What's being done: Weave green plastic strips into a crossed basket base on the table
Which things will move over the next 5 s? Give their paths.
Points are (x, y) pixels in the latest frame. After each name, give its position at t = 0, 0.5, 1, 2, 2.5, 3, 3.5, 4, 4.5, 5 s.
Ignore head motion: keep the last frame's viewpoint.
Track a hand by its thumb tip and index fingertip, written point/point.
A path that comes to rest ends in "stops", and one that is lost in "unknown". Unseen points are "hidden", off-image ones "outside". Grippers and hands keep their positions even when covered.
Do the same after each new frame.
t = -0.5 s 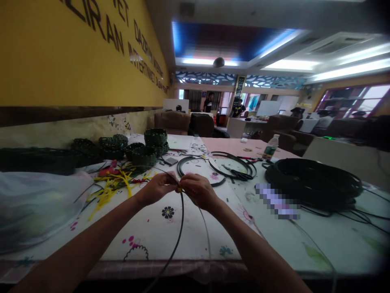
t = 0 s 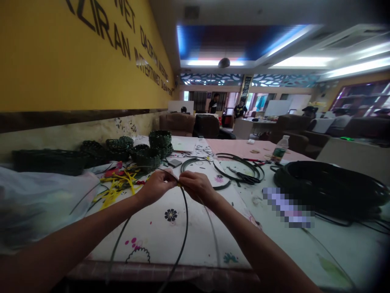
crossed green strips with yellow tie: (180, 185) (179, 191) (183, 195) (170, 187) (182, 187) (183, 185) (184, 187) (181, 185) (180, 186) (179, 188)
left hand: (180, 184)/(178, 184) (181, 193)/(176, 186) (186, 194)/(182, 186) (172, 186)/(171, 189) (183, 187)/(181, 188) (183, 185)/(180, 184) (181, 189)/(182, 192) (178, 185)/(177, 185) (178, 185)/(181, 189) (177, 189)/(179, 188)
right hand: (181, 183)/(179, 187) (183, 190)/(178, 191) (182, 192)/(182, 197) (178, 191)/(176, 188) (182, 186)/(183, 187) (185, 185)/(183, 186) (183, 186)/(185, 188) (179, 187)/(183, 187) (179, 189)/(183, 188) (178, 190)/(182, 190)

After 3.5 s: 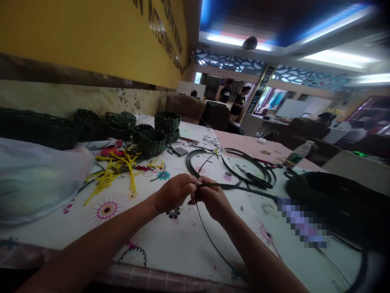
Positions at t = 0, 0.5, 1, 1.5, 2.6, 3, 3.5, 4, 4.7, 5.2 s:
crossed green strips with yellow tie: (197, 186) (192, 182) (190, 183) (189, 185) (191, 190) (190, 187) (183, 188) (186, 191) (186, 193) (183, 191)
left hand: (193, 189)/(194, 192) (189, 182)/(187, 181) (189, 182)/(190, 186) (187, 185)/(189, 185) (187, 193)/(189, 197) (188, 184)/(189, 189) (183, 188)/(182, 188) (187, 190)/(184, 191) (187, 191)/(181, 195) (186, 190)/(179, 194)
right hand: (196, 184)/(198, 187) (190, 185)/(194, 184) (190, 186)/(194, 186) (188, 188)/(192, 187) (188, 193)/(190, 193) (193, 190)/(192, 189) (190, 186)/(192, 192) (186, 191)/(188, 198) (185, 193)/(187, 200) (188, 184)/(190, 192)

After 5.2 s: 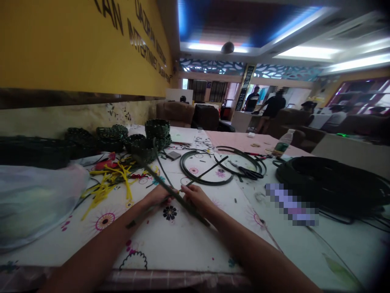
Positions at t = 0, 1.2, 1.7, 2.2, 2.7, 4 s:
crossed green strips with yellow tie: (177, 193) (185, 185) (176, 186) (177, 187) (178, 190) (178, 192)
left hand: (180, 192)/(174, 196) (171, 182)/(171, 179) (174, 185)/(174, 187) (177, 186)/(174, 190) (181, 188)/(177, 194) (182, 188)/(179, 195)
right hand: (181, 186)/(184, 193) (197, 178)/(197, 181) (187, 180)/(188, 183) (183, 184)/(184, 191) (183, 187)/(184, 194) (183, 191)/(185, 196)

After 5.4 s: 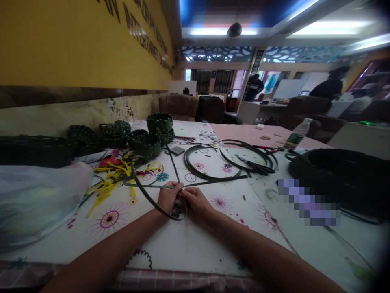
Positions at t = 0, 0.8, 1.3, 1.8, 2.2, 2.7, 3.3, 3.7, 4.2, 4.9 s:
crossed green strips with yellow tie: (181, 188) (178, 186) (194, 179) (195, 177) (192, 180) (190, 180) (187, 173) (179, 183) (181, 186) (182, 187)
left hand: (185, 183)/(180, 187) (181, 180)/(178, 186) (173, 173)/(174, 173) (164, 169)/(166, 171) (159, 165)/(162, 168) (163, 165)/(163, 166) (169, 176)/(170, 170) (179, 180)/(179, 187) (181, 184)/(181, 185) (183, 186)/(181, 192)
right hand: (179, 190)/(182, 200) (179, 188)/(182, 196) (200, 176)/(202, 177) (203, 175)/(206, 180) (196, 184)/(194, 185) (193, 181)/(193, 183) (187, 175)/(190, 177) (180, 186)/(182, 186) (181, 187)/(183, 188) (182, 189)/(185, 191)

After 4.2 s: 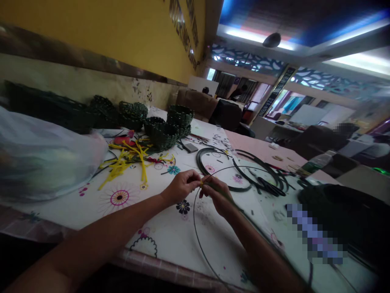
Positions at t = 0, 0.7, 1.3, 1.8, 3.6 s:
crossed green strips with yellow tie: (202, 184) (200, 186) (204, 187) (208, 188) (209, 188)
left hand: (202, 183)/(201, 184) (202, 185)/(197, 190) (202, 189)/(201, 190) (196, 179)/(195, 181) (214, 174)/(214, 173)
right hand: (203, 186)/(202, 186) (200, 188)/(202, 190) (203, 191)/(202, 192) (207, 189)/(212, 193) (211, 189)/(208, 187)

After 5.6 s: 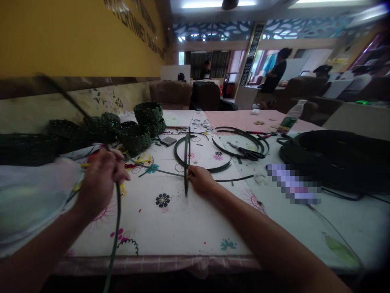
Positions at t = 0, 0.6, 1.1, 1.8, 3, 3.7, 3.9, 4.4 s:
single green plastic strip: (116, 175) (159, 195) (169, 192) (175, 193) (178, 195) (178, 192) (179, 192) (177, 184)
left hand: (113, 151)/(123, 159) (173, 179)/(175, 185) (183, 175)/(179, 181) (181, 169)/(179, 175) (181, 180)/(181, 173) (181, 180)/(183, 170) (181, 179)/(184, 168) (181, 172)/(184, 165)
right hand: (191, 176)/(189, 176) (192, 177)/(190, 177) (191, 176)/(189, 178) (191, 177)/(190, 179) (185, 187)/(185, 172) (190, 178)/(188, 174) (189, 179)/(187, 175) (185, 182)/(186, 175)

